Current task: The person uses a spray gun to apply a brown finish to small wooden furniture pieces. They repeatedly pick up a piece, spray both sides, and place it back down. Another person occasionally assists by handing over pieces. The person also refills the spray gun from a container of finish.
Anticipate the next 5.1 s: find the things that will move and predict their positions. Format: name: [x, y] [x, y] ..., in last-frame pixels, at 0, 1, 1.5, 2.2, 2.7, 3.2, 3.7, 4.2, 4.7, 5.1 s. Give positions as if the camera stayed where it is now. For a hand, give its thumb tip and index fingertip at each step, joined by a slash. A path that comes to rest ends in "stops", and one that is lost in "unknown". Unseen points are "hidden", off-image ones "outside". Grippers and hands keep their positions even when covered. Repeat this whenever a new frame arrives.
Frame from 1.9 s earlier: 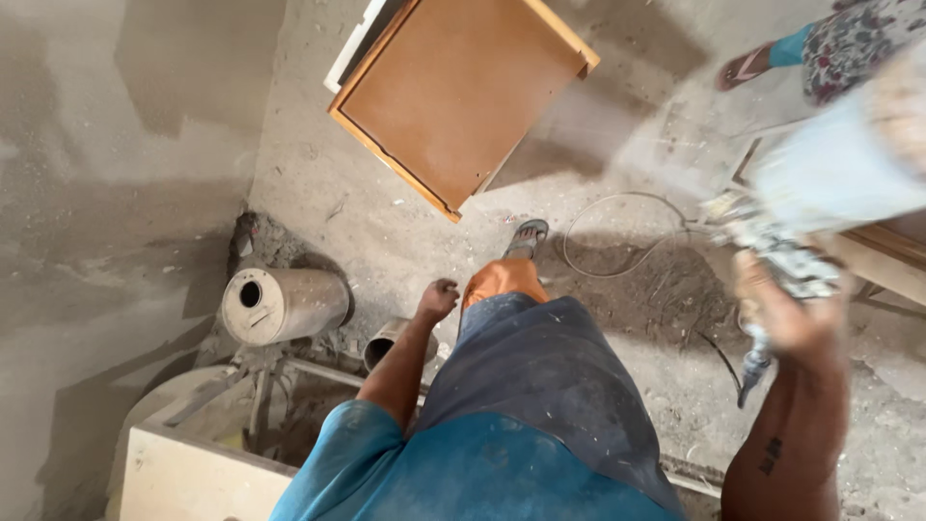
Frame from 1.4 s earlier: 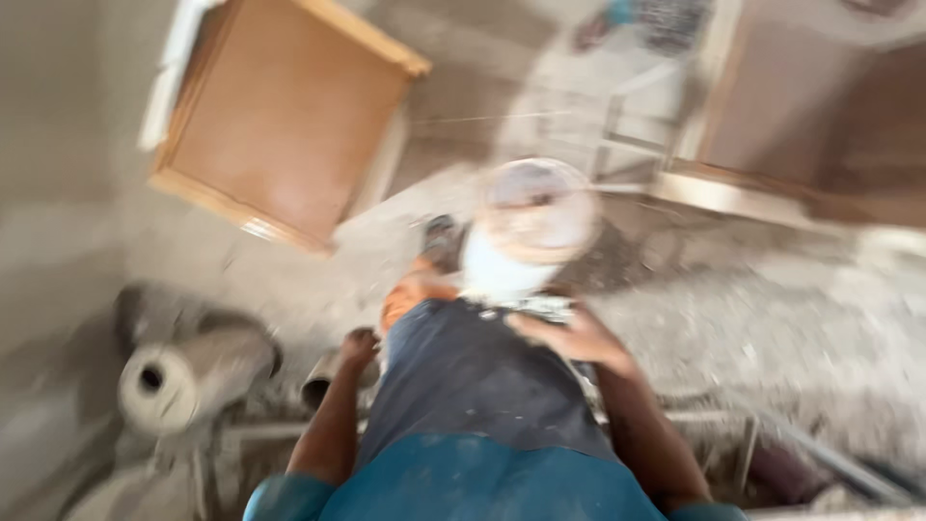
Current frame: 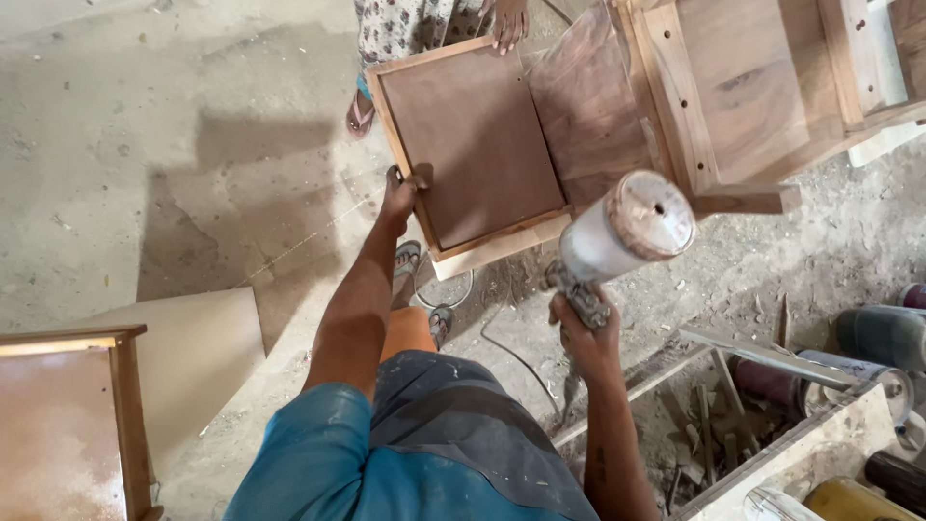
spray gun with white cup: [605, 253] [599, 290] [592, 327] [515, 360] [488, 413] [496, 421] [527, 409] [561, 401] [576, 428] [588, 494]
small wooden drawer: [470, 148] [495, 240] [458, 424] outside outside outside outside outside outside outside
left hand: [429, 172]/[399, 149] [420, 277]/[372, 256] [409, 391]/[361, 387] [377, 509]/outside outside outside outside outside outside outside
right hand: [558, 301]/[560, 297] [566, 337]/[560, 326] [572, 373]/[568, 371] [508, 412]/[501, 397] [486, 462]/[481, 449] [502, 467]/[493, 452] [535, 453]/[526, 440] [563, 447]/[553, 433] [569, 473]/[565, 467] outside/[557, 515]

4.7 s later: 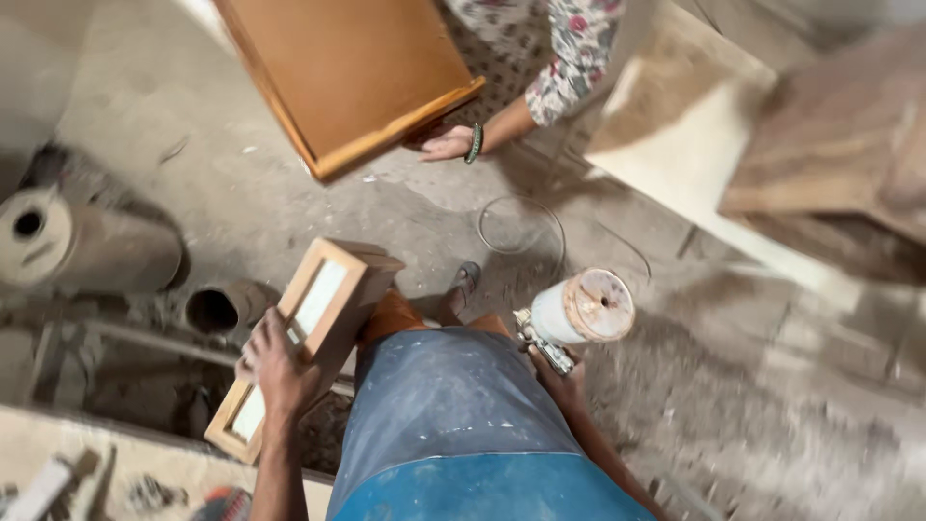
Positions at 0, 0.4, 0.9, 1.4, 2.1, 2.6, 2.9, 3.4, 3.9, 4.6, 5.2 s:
spray gun with white cup: [567, 316] [534, 373] [464, 437] [397, 414] [449, 337] [503, 283] [559, 240] [532, 166] [468, 137] [438, 73] outside
small wooden drawer: [307, 344] [260, 315] [242, 268] [258, 256] [307, 226] [296, 140] [285, 56] outside outside outside outside
left hand: [309, 368]/[272, 310] [252, 341]/[219, 272] [235, 286]/[210, 214] [235, 268]/[223, 197] [266, 186]/[253, 174] unknown
right hand: [527, 349]/[526, 345] [488, 380]/[489, 371] [427, 420]/[434, 410] [378, 412]/[413, 388] [418, 351]/[435, 338] [472, 288]/[497, 282] [505, 246]/[508, 249] [485, 179]/[487, 184] [419, 145]/[424, 146] [411, 108]/[418, 92] [458, 56]/[465, 46]

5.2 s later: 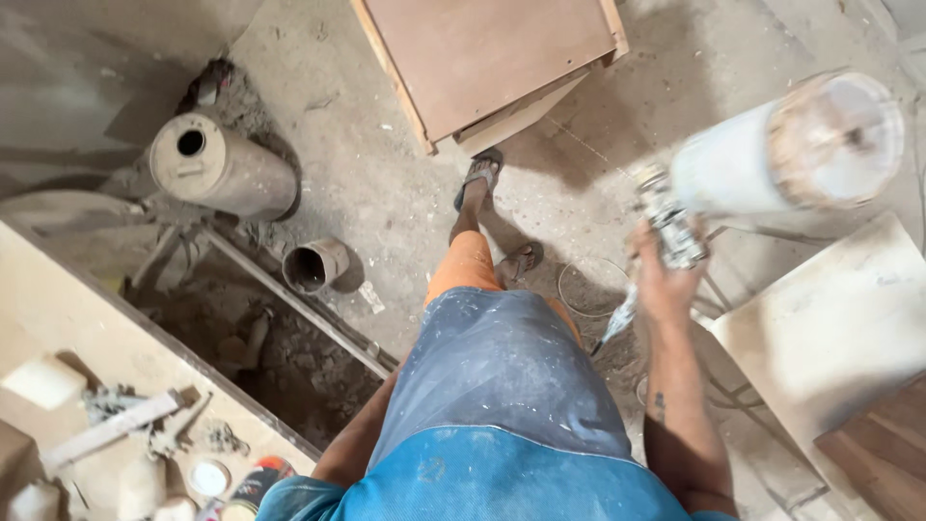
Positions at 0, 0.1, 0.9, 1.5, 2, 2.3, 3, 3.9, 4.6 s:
spray gun with white cup: [731, 177] [667, 211] [785, 297] [685, 277] [717, 215] [728, 176] [677, 135] [736, 76] [690, 15]
left hand: [440, 317]/[457, 328] [451, 330]/[466, 337] [399, 342]/[397, 327] [391, 346]/[391, 332] [412, 341]/[409, 328] [414, 325]/[413, 311] [409, 335]/[406, 325] [395, 313]/[392, 301] [395, 305]/[392, 294]
right hand: [638, 223]/[651, 212] [598, 257]/[603, 251] [698, 301]/[728, 287] [618, 322]/[630, 294] [651, 276]/[666, 248] [656, 244]/[656, 216] [617, 216]/[616, 187] [665, 152]/[678, 119] [631, 100]/[637, 80]

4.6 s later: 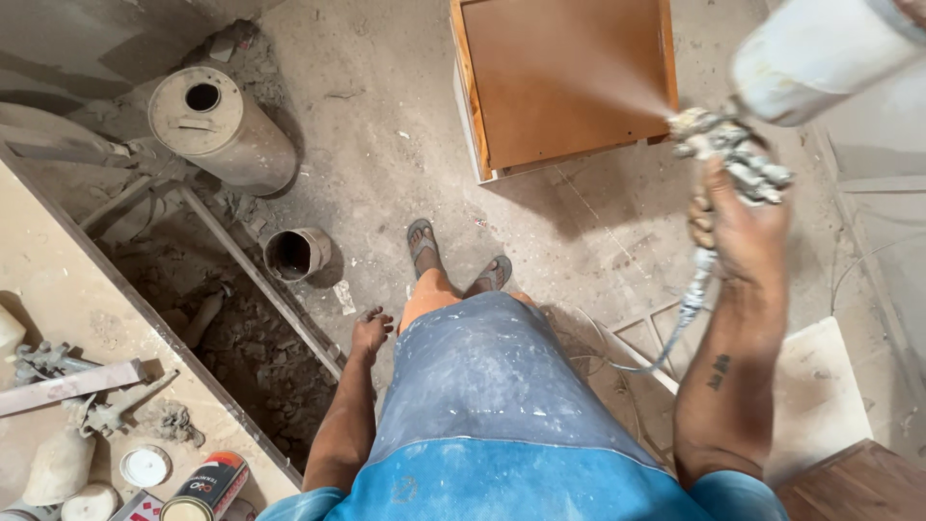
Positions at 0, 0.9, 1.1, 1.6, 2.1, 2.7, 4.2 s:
spray gun with white cup: [781, 94] [822, 55] [893, 95] outside outside outside [896, 307]
left hand: [393, 306]/[388, 295] [400, 299]/[396, 288] [396, 296]/[393, 286] [402, 245]/[397, 233] [541, 285]/[527, 274] [586, 275]/[567, 262] [466, 237]/[461, 226]
right hand: [713, 154]/[714, 138] [762, 92]/[777, 73] [846, 105]/[859, 98] [887, 239]/[905, 213] outside/[925, 198] outside [814, 322]/[815, 305]

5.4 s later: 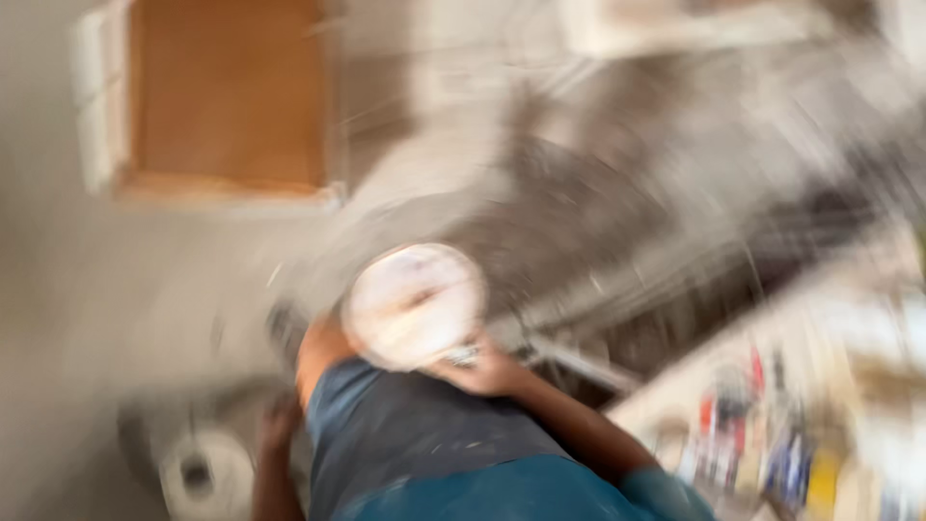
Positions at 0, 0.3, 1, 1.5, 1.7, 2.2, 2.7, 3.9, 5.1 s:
spray gun with white cup: [420, 318] [372, 328] [366, 424] [408, 441] [443, 483] [330, 435] [465, 454] outside outside
left hand: [317, 377]/[315, 366] [242, 375]/[238, 363] [143, 428]/[152, 412] [91, 457]/[101, 436] [106, 449]/[118, 430] [90, 440]/[99, 418] [97, 434]/[111, 415] outside outside
right hand: [429, 365]/[424, 346] [362, 395]/[368, 367] [315, 476]/[320, 470] [344, 471]/[351, 467] [367, 497]/[388, 472] [265, 476]/[270, 487] [392, 460]/[409, 451] outside outside

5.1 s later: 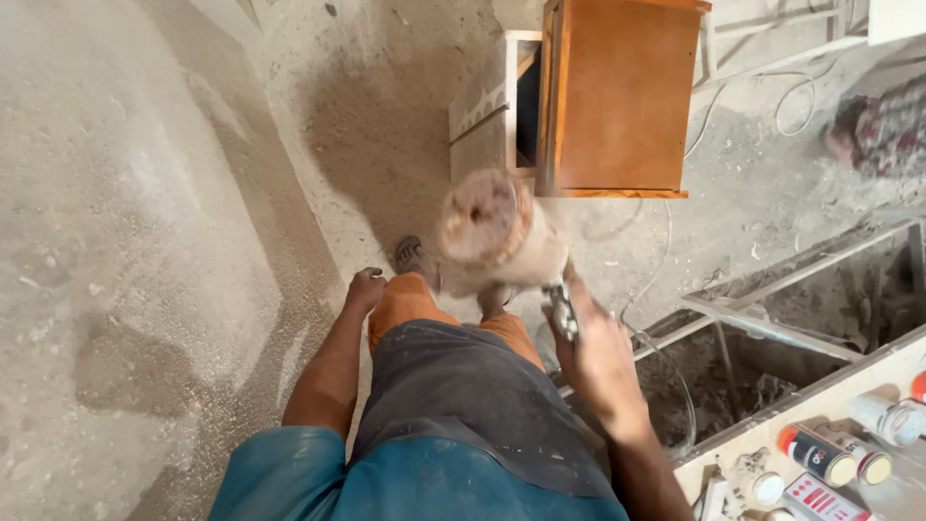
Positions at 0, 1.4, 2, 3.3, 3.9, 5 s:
spray gun with white cup: [514, 249] [832, 251] outside outside outside outside
thin air hose: [644, 297] [644, 297] [644, 297] [644, 297] [644, 297] [757, 184]
left hand: [394, 269]/[388, 256] [507, 300]/[495, 287] [550, 305]/[534, 297] [715, 270]/[698, 264] [753, 198]/[731, 186] [908, 159]/[896, 150]
right hand: [554, 315]/[566, 262] [778, 318]/[776, 307] [906, 231]/[902, 213] outside outside outside

